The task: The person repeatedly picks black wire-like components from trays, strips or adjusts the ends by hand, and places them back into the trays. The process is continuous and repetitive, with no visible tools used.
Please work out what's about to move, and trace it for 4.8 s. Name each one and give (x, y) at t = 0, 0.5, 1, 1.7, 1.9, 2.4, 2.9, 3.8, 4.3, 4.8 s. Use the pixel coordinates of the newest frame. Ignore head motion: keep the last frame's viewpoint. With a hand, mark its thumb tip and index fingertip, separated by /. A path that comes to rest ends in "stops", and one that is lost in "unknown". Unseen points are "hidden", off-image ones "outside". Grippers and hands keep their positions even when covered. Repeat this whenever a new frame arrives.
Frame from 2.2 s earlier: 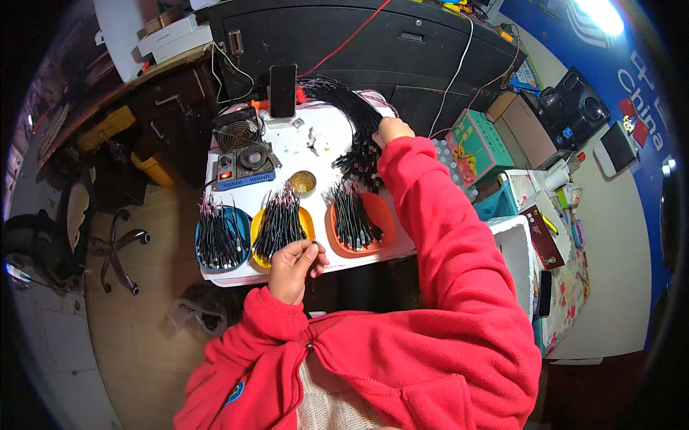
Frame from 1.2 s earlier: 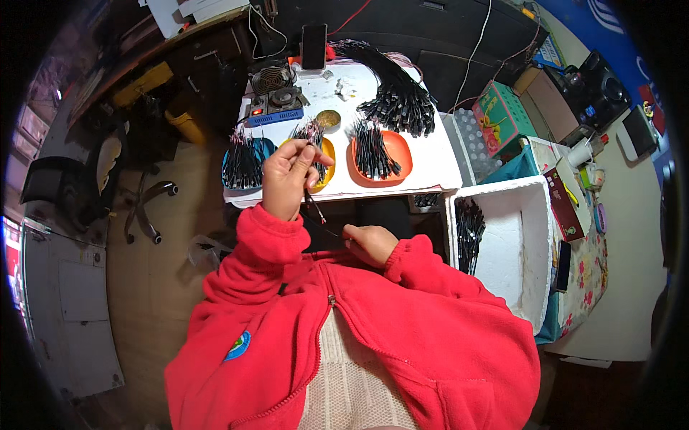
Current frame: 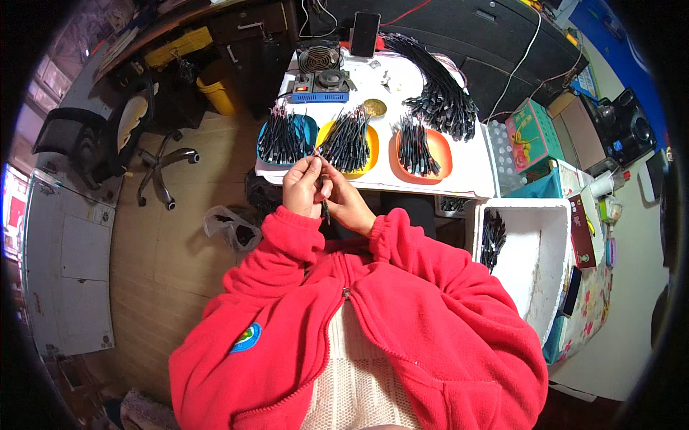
bunch of short black connector wires: (322, 185) (260, 161) (273, 191) (365, 196) (381, 196) (371, 182) (369, 188) (383, 184) (387, 193) (387, 192)
long black USB cable: (326, 210) (286, 211) (276, 212) hidden hidden hidden hidden hidden hidden hidden
left hand: (313, 158)/(322, 162) (257, 159)/(268, 161) (271, 182)/(277, 185) (362, 195)/(373, 202) (378, 197)/(389, 205) (367, 186)/(376, 179) (363, 187)/(373, 193) (377, 185)/(374, 177) (379, 193)/(390, 200) (382, 199)/(393, 202)
right hand: (323, 205)/(314, 182) (310, 215)/(311, 204) (306, 240)/(307, 233) (391, 182)/(383, 174) (403, 177)/(394, 171) (397, 178)/(396, 176) (392, 178)/(386, 177) (397, 190)/(403, 190) (403, 188)/(394, 177) (405, 185)/(394, 186)

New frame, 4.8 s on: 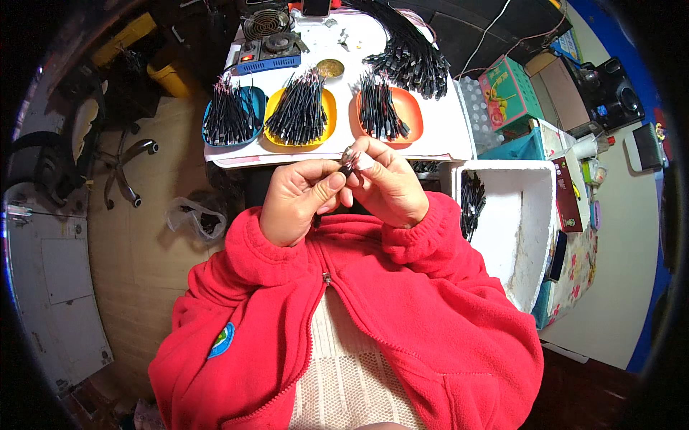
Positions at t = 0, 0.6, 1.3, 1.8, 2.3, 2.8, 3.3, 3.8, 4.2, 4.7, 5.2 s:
bunch of short black connector wires: (346, 168) (357, 189) (349, 182) (346, 182) (344, 175) (342, 183) (344, 177) (345, 196) (352, 193) (352, 191) (351, 197)
left hand: (340, 177)/(355, 179) (351, 194)/(363, 198) (343, 183)/(353, 186) (344, 186)/(356, 188) (340, 178)/(350, 185) (340, 188)/(348, 195) (337, 181)/(344, 189) (342, 198)/(345, 210) (343, 202)/(344, 192) (345, 203)/(346, 193) (346, 207)/(348, 203)
right hand: (366, 158)/(353, 160) (367, 179)/(348, 163) (356, 171)/(345, 153) (355, 171)/(342, 157) (349, 164)/(340, 152) (344, 166)/(356, 181) (372, 141)/(367, 157) (364, 200)/(358, 182) (360, 195)/(358, 196) (363, 197)/(367, 187) (362, 203)/(365, 191)

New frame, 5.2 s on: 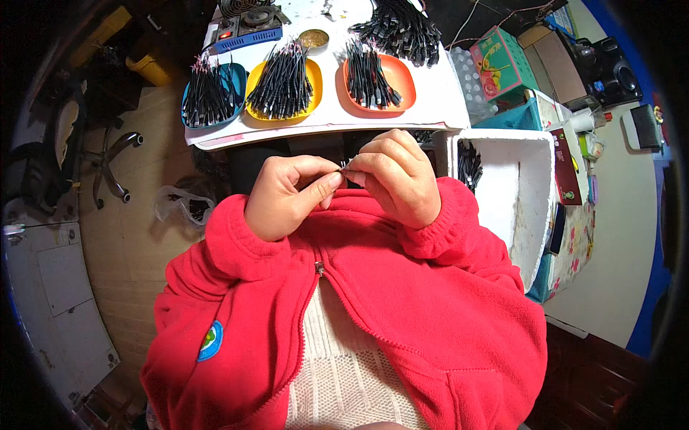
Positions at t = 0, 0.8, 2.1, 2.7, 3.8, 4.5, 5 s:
bunch of short black connector wires: (342, 170) (340, 184) (338, 190) (333, 177) (340, 175) (319, 31) (305, 44)
long black USB cable: hidden hidden hidden hidden hidden (250, 122) (245, 138)
left hand: (337, 181)/(339, 176) (327, 186)/(335, 183) (330, 192)/(332, 186) (325, 177)/(333, 171) (328, 180)/(339, 170) (309, 41)/(312, 34) (303, 49)/(304, 46)
right hand: (355, 175)/(357, 162) (365, 179)/(365, 176) (353, 188)/(350, 186) (352, 177)/(355, 167) (354, 176)/(356, 166) (359, 91)/(353, 91) (353, 103)/(347, 102)

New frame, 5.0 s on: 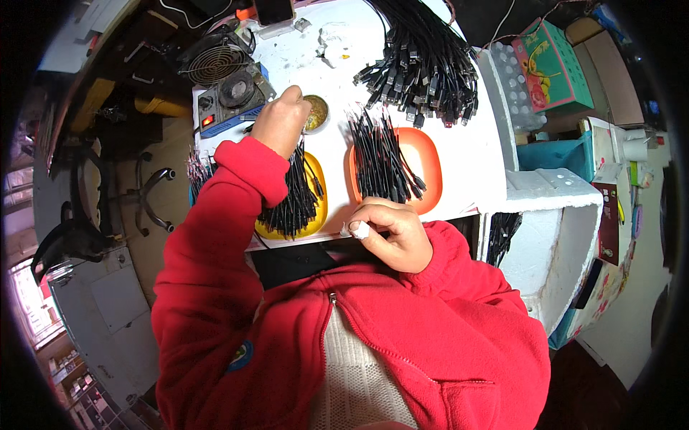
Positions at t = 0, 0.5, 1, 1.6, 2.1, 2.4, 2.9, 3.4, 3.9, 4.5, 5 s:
bunch of short black connector wires: (305, 105) (309, 106) (270, 107) (229, 94) (234, 89) (235, 88) (223, 222) (499, 329) (506, 235) hidden hidden
long black USB cable: (262, 241) (261, 241) (255, 241) (251, 238) (249, 239) (249, 238) (262, 286) (520, 299) (503, 249) hidden hidden
left hand: (304, 113)/(304, 109) (305, 113)/(304, 111) (266, 112)/(264, 103) (227, 97)/(226, 90) (229, 92)/(229, 87) (229, 89)/(229, 84) (234, 211)/(227, 199) (315, 279)/(327, 226) (279, 235)/(284, 219) (231, 164)/(223, 166) (220, 161)/(218, 162)
right hand: (359, 230)/(353, 227) (356, 229)/(349, 224) (356, 239)/(349, 238) (353, 237)/(345, 236) (350, 233)/(343, 233) (354, 236)/(346, 236) (320, 251)/(311, 233) (500, 345)/(483, 324) (510, 236)/(511, 239) (411, 217)/(417, 215) (310, 167)/(327, 168)

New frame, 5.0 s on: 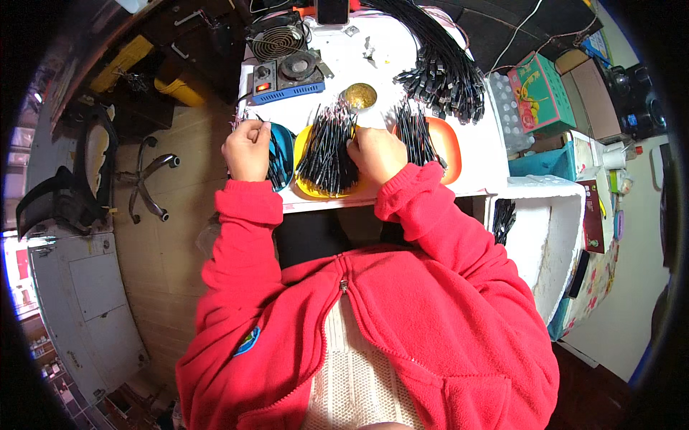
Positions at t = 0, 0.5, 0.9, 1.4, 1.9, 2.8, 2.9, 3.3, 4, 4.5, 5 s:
bunch of short black connector wires: (259, 125) (247, 134) (291, 172) (349, 198) (363, 198) (376, 207) (379, 209) (388, 210) (387, 210) (371, 186) (376, 199)
left hand: (266, 125)/(262, 127) (236, 127)/(242, 127) (286, 161)/(294, 159) (343, 185)/(349, 169) (367, 192)/(368, 179) (365, 202)/(375, 203) (367, 206)/(378, 210) (377, 210)/(385, 207) (384, 215)/(391, 204) (373, 183)/(377, 182) (379, 167)/(386, 164)
right hand: (350, 143)/(362, 148) (353, 138)/(362, 138) (361, 126)/(370, 126) (356, 207)/(364, 203) (386, 198)/(387, 192) (389, 213)/(394, 205) (399, 205)/(397, 195) (400, 200)/(393, 192) (397, 202)/(393, 192) (431, 139)/(433, 138) (428, 161)/(433, 161)

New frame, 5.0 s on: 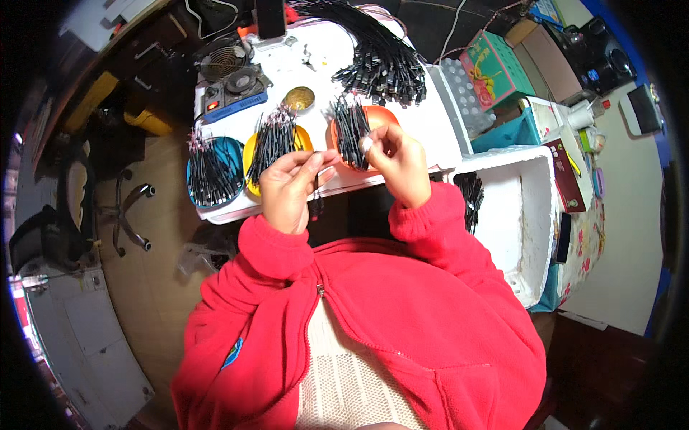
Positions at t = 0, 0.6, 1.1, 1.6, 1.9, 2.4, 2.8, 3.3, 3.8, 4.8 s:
bunch of short black connector wires: (317, 188) (330, 187) (337, 178) (333, 183) (319, 172) (315, 178) (286, 129) (272, 168) (307, 200) (340, 198)
long black USB cable: hidden hidden hidden hidden (374, 51) (395, 25) (314, 172) (270, 184) (310, 201) (340, 203)
left hand: (314, 157)/(321, 154) (327, 175)/(336, 170) (334, 180)/(341, 175) (332, 186)/(343, 187) (319, 173)/(324, 177) (316, 160)/(326, 166) (261, 83)/(277, 83) (266, 157)/(278, 154) (305, 204)/(305, 196) (333, 204)/(345, 205)
right hand: (366, 145)/(372, 145) (350, 182)/(352, 175) (350, 173)/(352, 174) (343, 169)/(331, 167) (378, 58)/(384, 56) (393, 48)/(404, 45) (335, 208)/(344, 198) (328, 191)/(324, 167) (331, 197)/(329, 180) (358, 193)/(348, 185)

